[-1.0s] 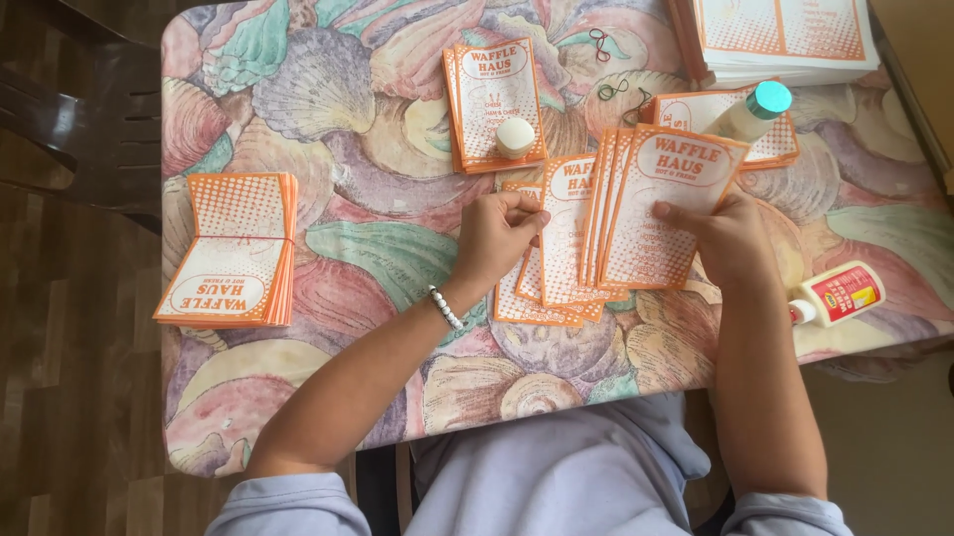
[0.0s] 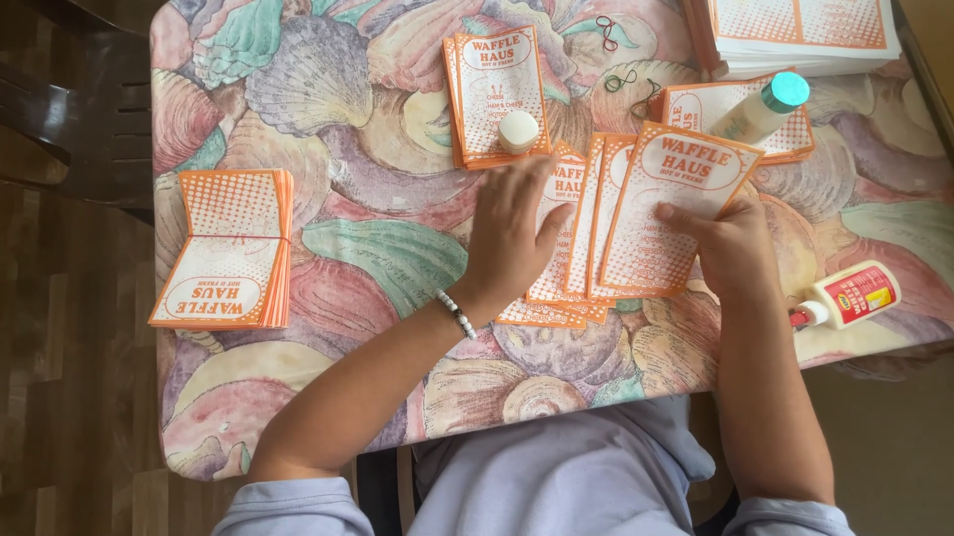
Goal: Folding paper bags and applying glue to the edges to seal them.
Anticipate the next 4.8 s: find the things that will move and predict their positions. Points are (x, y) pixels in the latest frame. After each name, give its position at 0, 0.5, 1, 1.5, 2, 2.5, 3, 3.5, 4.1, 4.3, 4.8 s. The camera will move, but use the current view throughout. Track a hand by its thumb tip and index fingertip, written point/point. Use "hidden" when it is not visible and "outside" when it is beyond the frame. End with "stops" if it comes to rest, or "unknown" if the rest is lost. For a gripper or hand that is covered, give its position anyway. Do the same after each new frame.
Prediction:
bunch of orange and white Waffle Haus paper bags: (659, 210) (666, 206) (662, 206) (685, 194) (687, 183) (564, 237) stops
left hand: (569, 201)/(560, 152) (545, 210)/(546, 157) (574, 222)/(564, 191) (576, 199)/(570, 178) (556, 228)/(567, 183) (495, 178)/(500, 127) (473, 180)/(471, 105) (485, 160)/(466, 134) (478, 149)/(476, 147) (477, 147)/(475, 145) (486, 141)/(483, 114)
right hand: (650, 213)/(660, 194) (672, 206)/(676, 180) (655, 206)/(669, 180) (684, 200)/(693, 178) (677, 191)/(686, 180) (593, 186)/(629, 129) (488, 175)/(488, 162) (507, 146)/(513, 145) (513, 129)/(508, 133) (495, 158)/(490, 148) (492, 145)/(499, 140)

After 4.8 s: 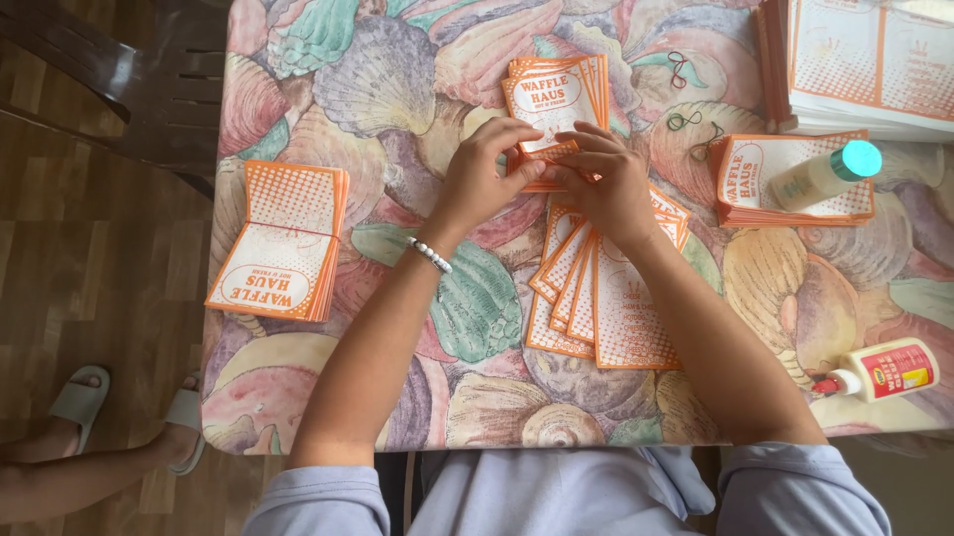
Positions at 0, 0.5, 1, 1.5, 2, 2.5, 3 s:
small round white jar: hidden (607, 149) (572, 168) (573, 166) (573, 164) hidden hidden
single orange and white Waffle Haus paper bag: (552, 115) (556, 118) (576, 75) (669, 156) (650, 250) stops
left hand: (543, 165)/(544, 138) (538, 159)/(540, 152) (533, 70)/(524, 81) (590, 217)/(620, 171) (522, 127)/(503, 109) (527, 109)/(509, 104) (539, 121)/(532, 106)
right hand: (546, 168)/(554, 163) (598, 164)/(584, 132) (555, 180)/(568, 175) (663, 176)/(697, 116) (586, 133)/(614, 108) (572, 138)/(617, 81) (637, 96)/(668, 68)

